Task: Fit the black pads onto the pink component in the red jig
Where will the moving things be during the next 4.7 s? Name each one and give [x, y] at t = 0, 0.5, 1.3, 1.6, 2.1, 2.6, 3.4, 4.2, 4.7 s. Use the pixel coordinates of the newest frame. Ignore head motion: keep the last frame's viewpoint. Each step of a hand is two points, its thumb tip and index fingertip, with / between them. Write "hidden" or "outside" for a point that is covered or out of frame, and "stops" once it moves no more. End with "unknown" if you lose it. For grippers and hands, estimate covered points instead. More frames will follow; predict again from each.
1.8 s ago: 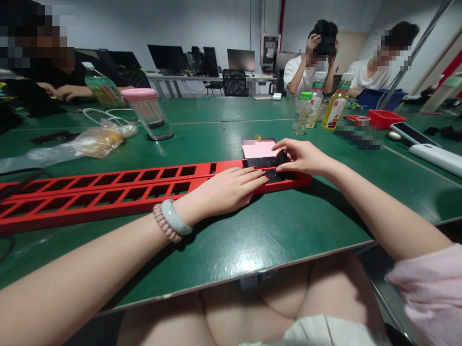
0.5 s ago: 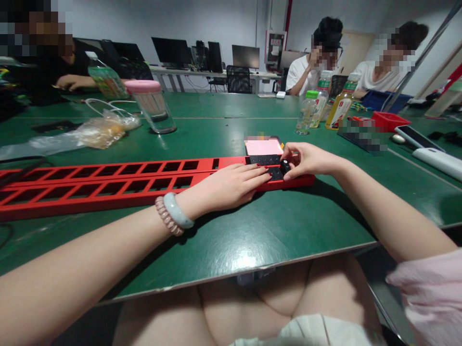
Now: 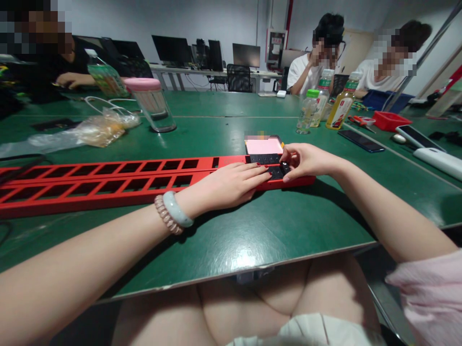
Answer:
left hand: [257, 190]/[272, 178] [256, 190]/[272, 178] [258, 190]/[273, 177] [258, 190]/[273, 177] [257, 190]/[272, 178] [257, 189]/[272, 178] [251, 190]/[243, 155] [252, 191]/[242, 151] [252, 192]/[243, 150]
right hand: [285, 184]/[283, 166] [285, 183]/[282, 168] [284, 183]/[283, 171] [284, 184]/[283, 172] [284, 184]/[287, 176] [283, 184]/[289, 179] [252, 164]/[258, 147] [244, 140]/[257, 137] [249, 179]/[264, 167]

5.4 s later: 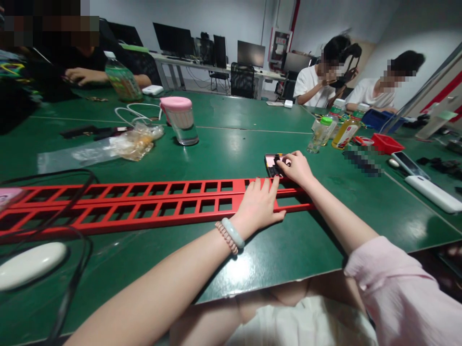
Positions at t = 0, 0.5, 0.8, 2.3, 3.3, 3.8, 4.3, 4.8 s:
black rectangular pad: hidden hidden [281, 166] [290, 162] [276, 178] stops
right hand: [279, 160]/[283, 159] [283, 166]/[279, 160] [283, 165]/[278, 161] [289, 164]/[282, 154] [279, 184]/[272, 172] [280, 185]/[271, 176] stops

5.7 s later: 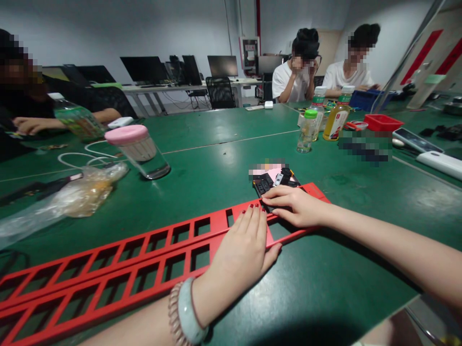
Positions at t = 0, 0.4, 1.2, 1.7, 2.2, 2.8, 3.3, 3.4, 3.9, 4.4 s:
black pad with white underside: [279, 179] [279, 179] [278, 182] [278, 182] [282, 187] [278, 201] stops
right hand: [274, 212]/[261, 206] [273, 213]/[261, 207] [284, 188]/[279, 186] [285, 188]/[284, 179] [280, 199]/[275, 180] [278, 212]/[268, 195] [278, 213]/[267, 197] [278, 213]/[266, 197] stops

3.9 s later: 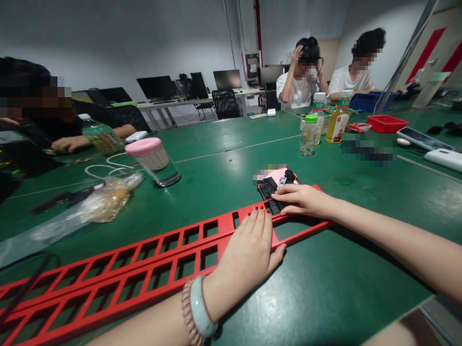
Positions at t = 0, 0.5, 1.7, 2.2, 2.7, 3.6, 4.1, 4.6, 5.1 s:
right hand: [282, 214]/[271, 200] [282, 213]/[270, 202] [281, 216]/[270, 204] [282, 190]/[274, 181] [281, 190]/[278, 187] [284, 197]/[279, 188] [286, 203]/[276, 196] [288, 207]/[279, 196] [288, 210]/[279, 197]

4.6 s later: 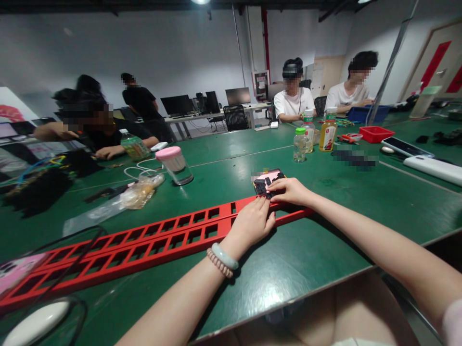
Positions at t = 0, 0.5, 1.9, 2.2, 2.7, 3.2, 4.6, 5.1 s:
right hand: [272, 200]/[266, 192] [273, 203]/[267, 193] [273, 204]/[269, 198] [274, 204]/[269, 200] [274, 194]/[269, 192] [281, 186]/[281, 184] [281, 185]/[278, 186] [284, 186]/[274, 180]

